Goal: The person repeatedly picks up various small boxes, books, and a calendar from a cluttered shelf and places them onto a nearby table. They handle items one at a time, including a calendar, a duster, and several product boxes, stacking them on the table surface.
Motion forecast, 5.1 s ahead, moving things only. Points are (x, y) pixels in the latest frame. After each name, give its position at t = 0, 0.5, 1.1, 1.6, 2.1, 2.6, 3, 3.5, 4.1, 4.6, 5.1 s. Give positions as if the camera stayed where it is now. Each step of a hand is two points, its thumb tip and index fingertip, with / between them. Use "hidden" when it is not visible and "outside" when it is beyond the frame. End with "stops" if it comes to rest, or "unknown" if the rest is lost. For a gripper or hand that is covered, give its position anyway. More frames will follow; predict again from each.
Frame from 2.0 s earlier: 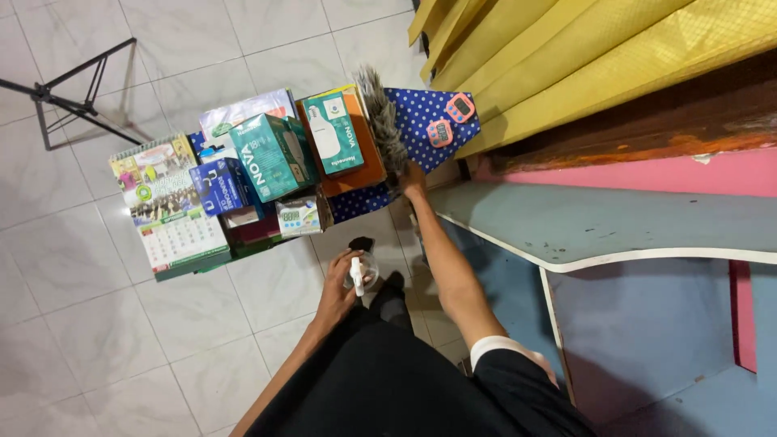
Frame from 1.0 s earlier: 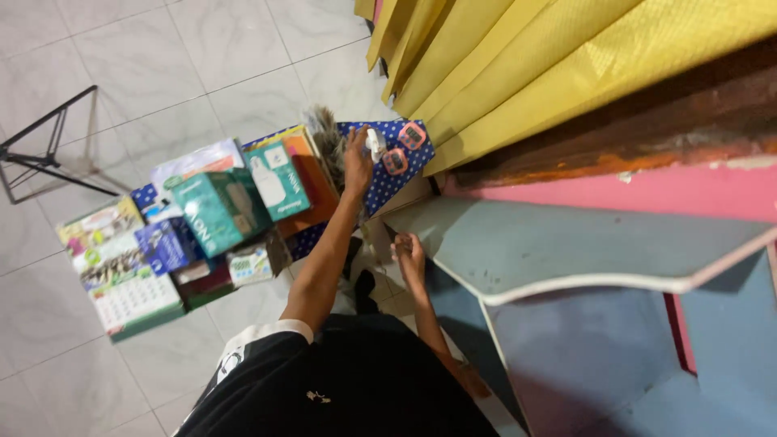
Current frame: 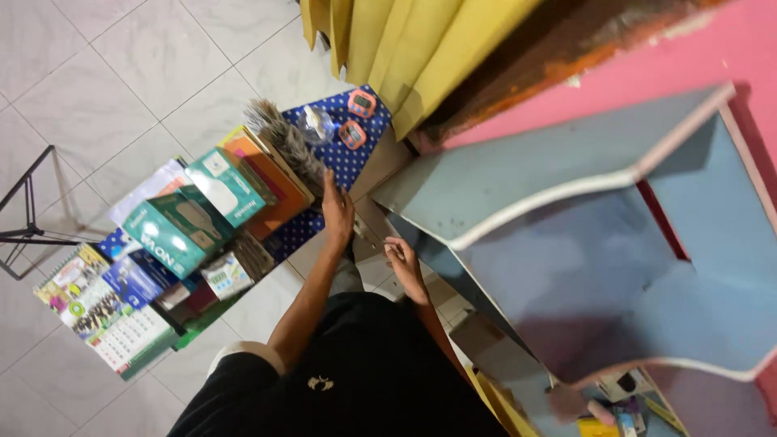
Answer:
lilac bottle with rounded pink cap: hidden (608, 311) (608, 311) (599, 316) (589, 321) (507, 393) (431, 324) (367, 179) (348, 162) (358, 157) (358, 157)
left hand: (341, 194)/(327, 172) (399, 331)/(393, 313) (535, 413)/(536, 403) (534, 401)/(534, 390) (500, 391)/(500, 380) (461, 374)/(464, 384) (376, 330)/(397, 331) (333, 257)/(346, 256) (333, 243)/(343, 242) (352, 257)/(358, 254) (435, 328)/(437, 324)
right hand: (389, 247)/(387, 241) (452, 342)/(446, 329) (564, 403)/(563, 390) (643, 330)/(663, 328) (590, 348)/(620, 340) (516, 430)/(541, 401) (432, 355)/(450, 318) (360, 190)/(378, 161) (342, 172)/(354, 143) (367, 254)/(379, 231) (473, 336)/(480, 329)

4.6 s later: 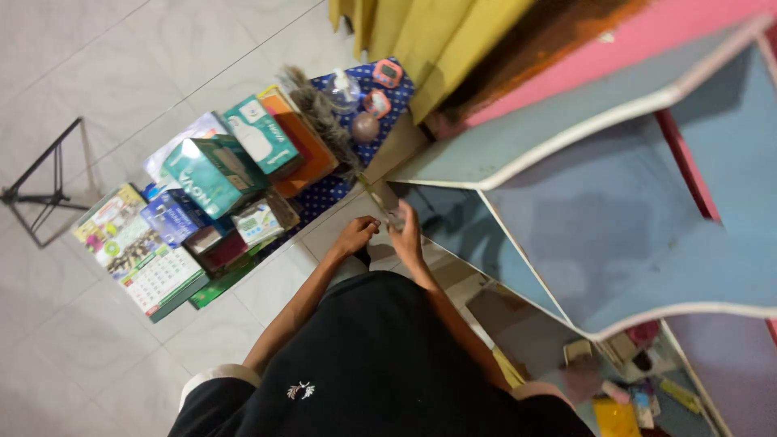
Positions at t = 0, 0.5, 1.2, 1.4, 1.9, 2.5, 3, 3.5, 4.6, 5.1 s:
long gold patterned box: (558, 298) (558, 298) (566, 286) (561, 297) (514, 346) (468, 335) (309, 279) (172, 217) (193, 203) (174, 230)
left hand: (374, 225)/(379, 224) (453, 295)/(455, 292) (466, 334)/(469, 327) (453, 335)/(458, 328) (453, 341)/(457, 334) (419, 343)/(422, 336) (278, 344)/(289, 324) (157, 278)/(138, 259) (166, 277)/(160, 266) (289, 328)/(303, 340)
right hand: (388, 222)/(400, 200) (490, 304)/(497, 297) (542, 299)/(541, 291) (528, 319)/(536, 304) (510, 409)/(504, 388) (506, 391)/(496, 362) (361, 350)/(353, 329) (212, 285)/(209, 267) (244, 267)/(253, 250) (380, 332)/(386, 325)

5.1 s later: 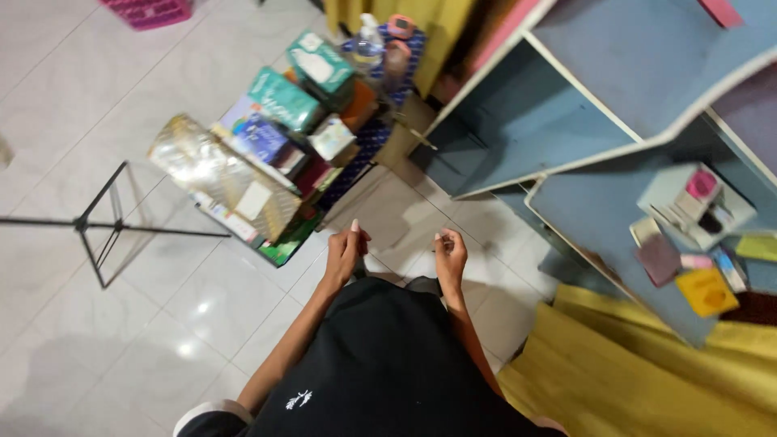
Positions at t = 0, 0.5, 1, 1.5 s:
left hand: (353, 224)/(368, 243) (574, 320)/(569, 330) (618, 318)/(616, 319) (640, 247)/(635, 243)
right hand: (436, 236)/(441, 230) (558, 317)/(560, 313) (641, 366)/(643, 362) (669, 336)/(669, 331)

